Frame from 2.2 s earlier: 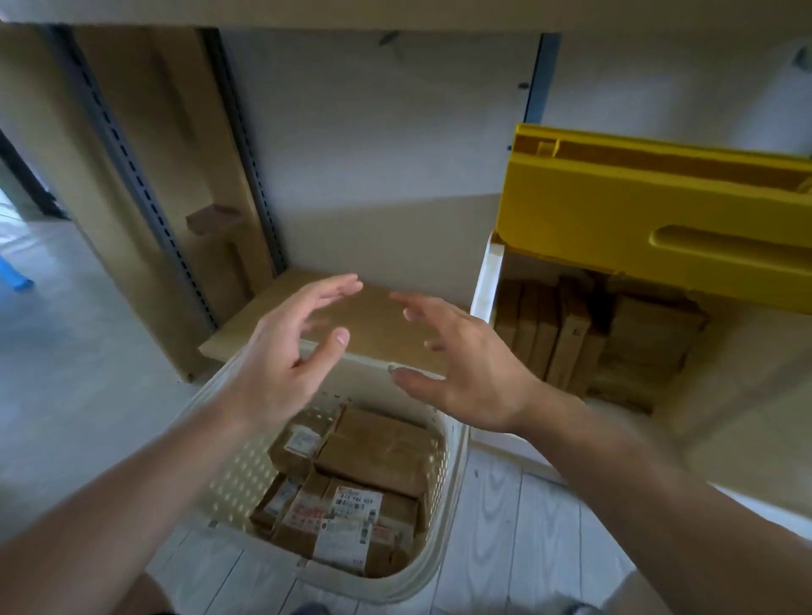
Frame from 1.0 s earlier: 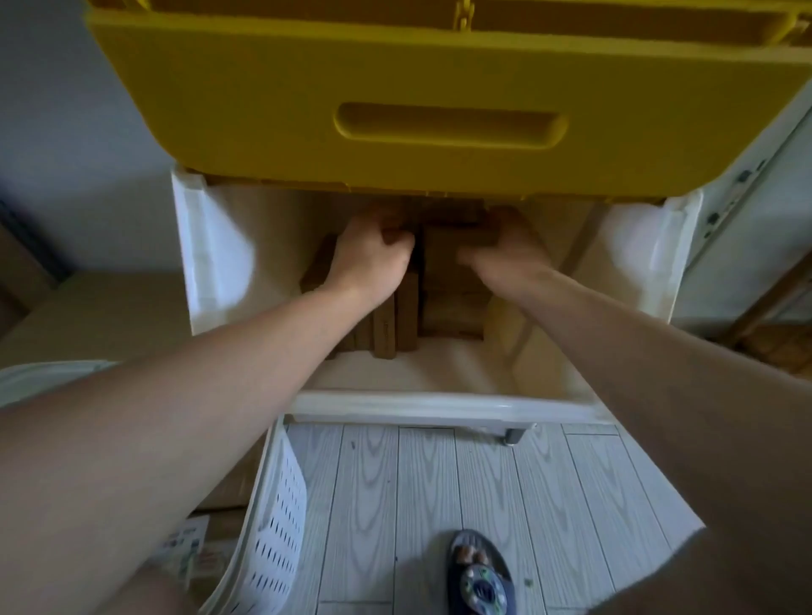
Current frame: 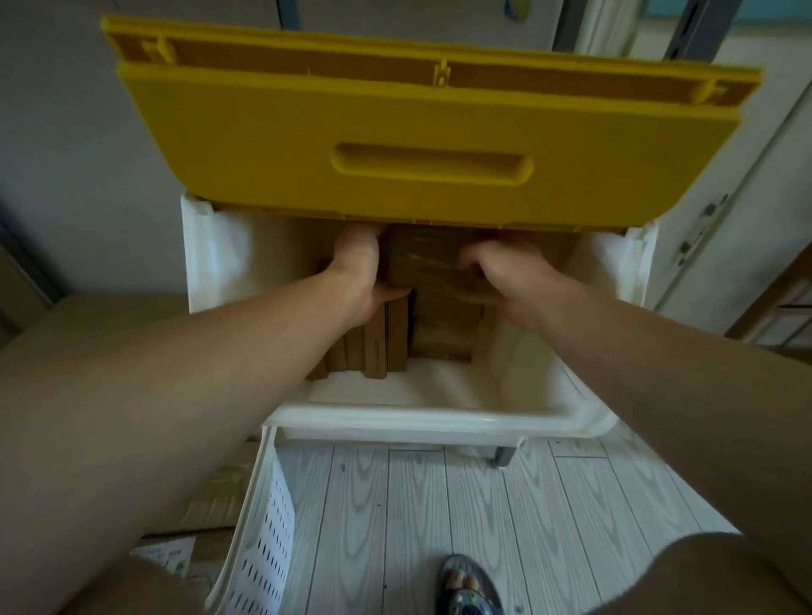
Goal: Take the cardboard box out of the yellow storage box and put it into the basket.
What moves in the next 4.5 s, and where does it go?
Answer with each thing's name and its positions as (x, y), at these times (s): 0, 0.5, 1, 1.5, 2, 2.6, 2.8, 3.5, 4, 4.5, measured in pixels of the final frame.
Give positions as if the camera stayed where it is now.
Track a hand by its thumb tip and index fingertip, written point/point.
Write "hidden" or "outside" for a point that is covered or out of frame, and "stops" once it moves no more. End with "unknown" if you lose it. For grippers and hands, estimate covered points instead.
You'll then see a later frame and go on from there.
small taped cardboard box with torn white label: (431, 260) (414, 317) (250, 345) outside outside outside outside outside outside outside
left hand: (376, 227)/(402, 230) (379, 293)/(362, 267) (155, 363)/(161, 229) outside outside outside outside outside outside outside
right hand: (454, 262)/(459, 252) (431, 275)/(432, 302) (271, 300)/(311, 275) outside/(17, 314) outside outside (12, 311)/outside outside outside/(13, 234) outside

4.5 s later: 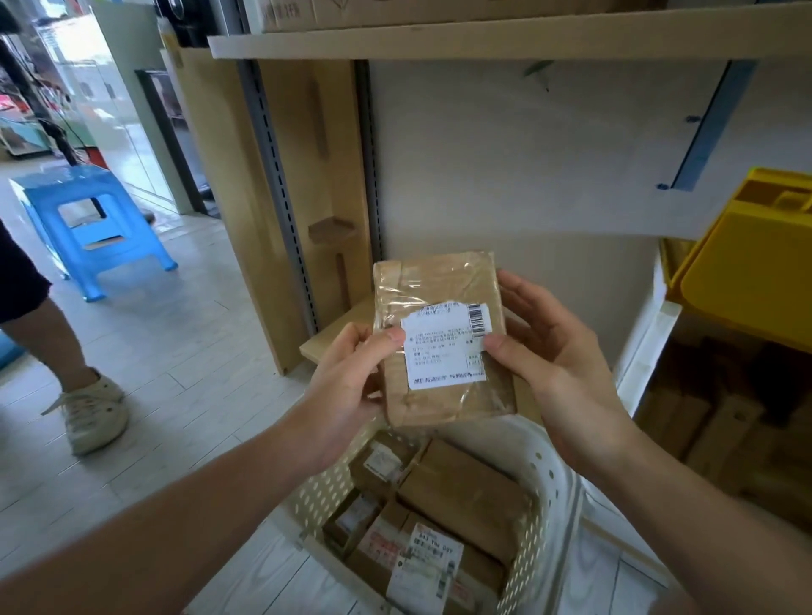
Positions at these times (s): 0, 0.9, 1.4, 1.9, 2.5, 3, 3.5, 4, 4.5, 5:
small taped cardboard box with torn white label: (443, 337) (415, 338) (405, 341) (378, 376) (346, 429) (344, 452) (365, 468) (359, 466) (344, 471) (344, 479)
left hand: (404, 336)/(398, 343) (377, 323)/(370, 327) (373, 331)/(363, 321) (358, 356)/(336, 317) (353, 433)/(336, 371) (348, 481)/(328, 425) (370, 498)/(358, 449) (365, 501)/(349, 446) (338, 512)/(327, 457) (342, 507)/(326, 488)
right hand: (482, 339)/(491, 277) (444, 363)/(476, 280) (437, 361)/(462, 287) (412, 404)/(433, 307) (368, 446)/(356, 375) (378, 465)/(360, 411) (387, 473)/(378, 428) (391, 471)/(381, 431) (376, 469)/(357, 438) (367, 484)/(360, 458)

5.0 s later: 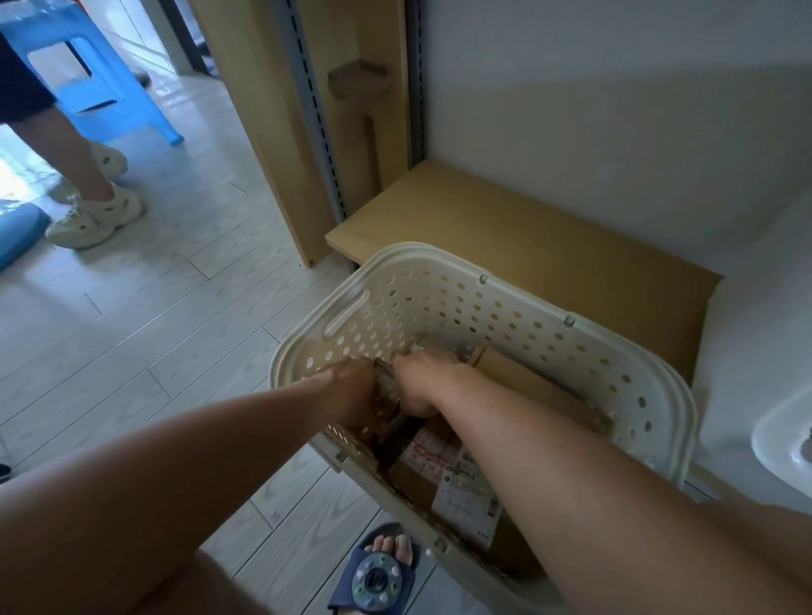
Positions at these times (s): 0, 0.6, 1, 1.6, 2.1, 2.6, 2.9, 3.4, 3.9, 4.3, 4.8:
small taped cardboard box with torn white label: (384, 391) (367, 400) stops
left hand: (382, 418)/(363, 396) (379, 289)/(385, 231) (486, 258)/(498, 173) outside outside outside outside outside outside unknown
right hand: (410, 397)/(401, 367) (460, 365)/(433, 271) (594, 348)/(614, 172) outside outside outside outside outside outside unknown

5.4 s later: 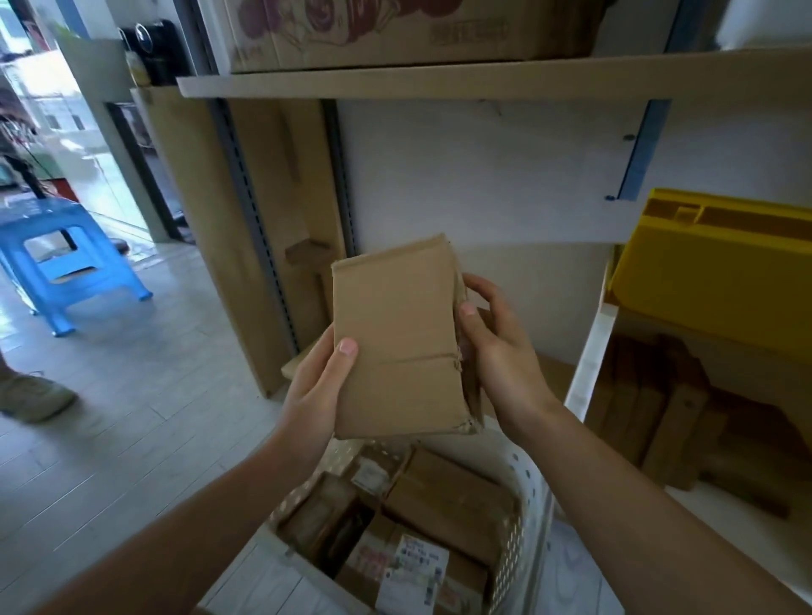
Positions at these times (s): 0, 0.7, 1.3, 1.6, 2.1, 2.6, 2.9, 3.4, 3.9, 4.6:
cardboard box with shipping label and red-edged sticker: (403, 340) (399, 350) (402, 342) (399, 328) (396, 337) (402, 351) (405, 348) (402, 346) (394, 347) (359, 398)
left hand: (351, 337)/(363, 312) (382, 372)/(348, 313) (381, 350)/(355, 304) (347, 335)/(334, 292) (364, 348)/(352, 312) (368, 360)/(364, 317) (371, 354)/(350, 300) (367, 356)/(361, 310) (360, 342)/(350, 310) (359, 401)/(320, 353)
right hand: (464, 296)/(458, 271) (438, 323)/(432, 299) (449, 308)/(413, 325) (456, 308)/(446, 304) (454, 314)/(442, 305) (439, 316)/(461, 269) (442, 312)/(453, 279) (433, 308)/(449, 288) (433, 309)/(441, 289) (395, 382)/(390, 362)

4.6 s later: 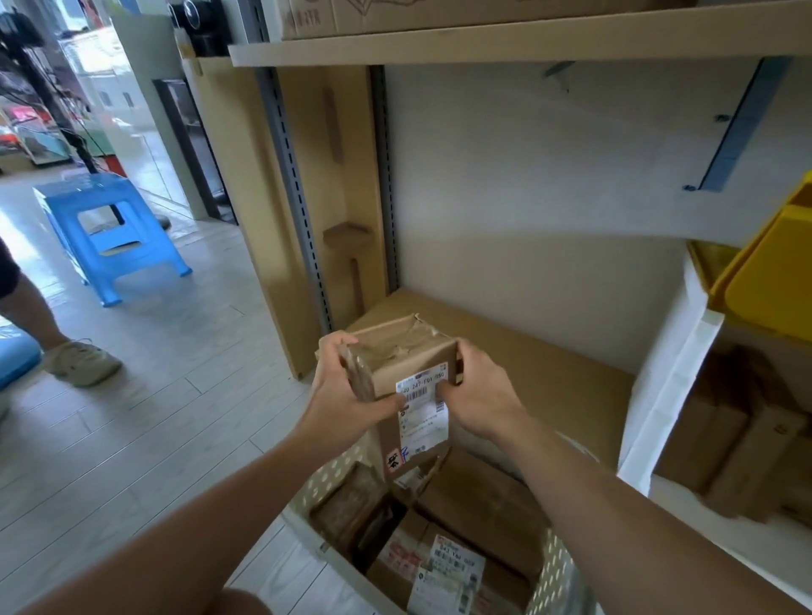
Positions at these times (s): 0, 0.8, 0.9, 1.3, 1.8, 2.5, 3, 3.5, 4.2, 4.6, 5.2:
cardboard box with shipping label and red-edged sticker: (403, 393) (402, 411) (402, 413) (397, 424) (410, 426) (418, 437) stops
left hand: (404, 397)/(365, 343) (415, 450)/(377, 402) (415, 459)/(380, 409) (410, 471)/(376, 424) (399, 467)/(404, 420) (446, 365)/(448, 312) (696, 411)/(715, 361) outside outside outside outside
right hand: (441, 379)/(437, 357) (415, 396)/(424, 371) (410, 399)/(422, 374) (409, 408)/(413, 387) (440, 440)/(423, 411) (488, 401)/(492, 324) (722, 445)/(725, 348) outside (798, 465)/outside (800, 441)/outside outside

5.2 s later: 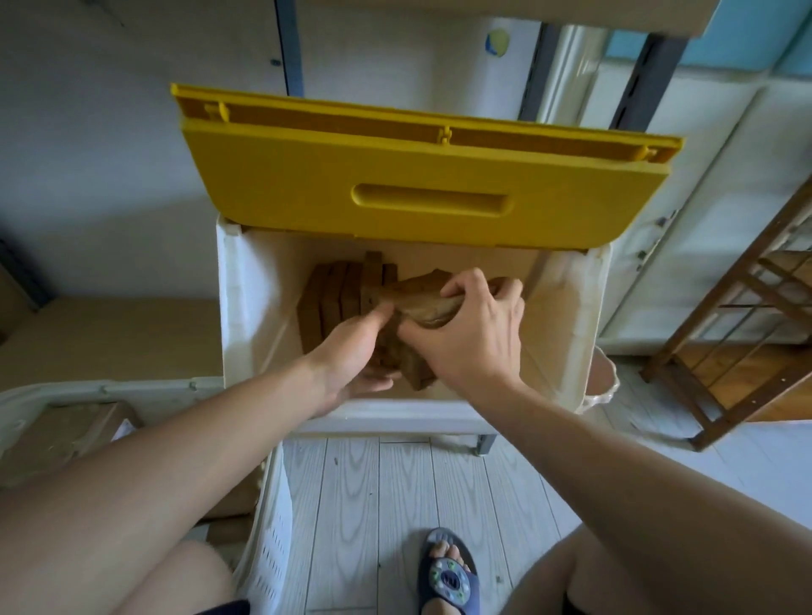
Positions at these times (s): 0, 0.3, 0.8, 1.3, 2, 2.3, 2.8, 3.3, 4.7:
cardboard box with handwritten black characters: (429, 323) (398, 339) (353, 344) (205, 341) outside outside outside outside outside
left hand: (391, 305)/(407, 334) (386, 309)/(372, 321) (313, 369)/(293, 278) (153, 362)/(123, 242) outside outside outside outside outside
right hand: (398, 322)/(444, 295) (393, 310)/(428, 305) (383, 335)/(385, 306) (260, 351)/(280, 281) outside outside outside outside outside

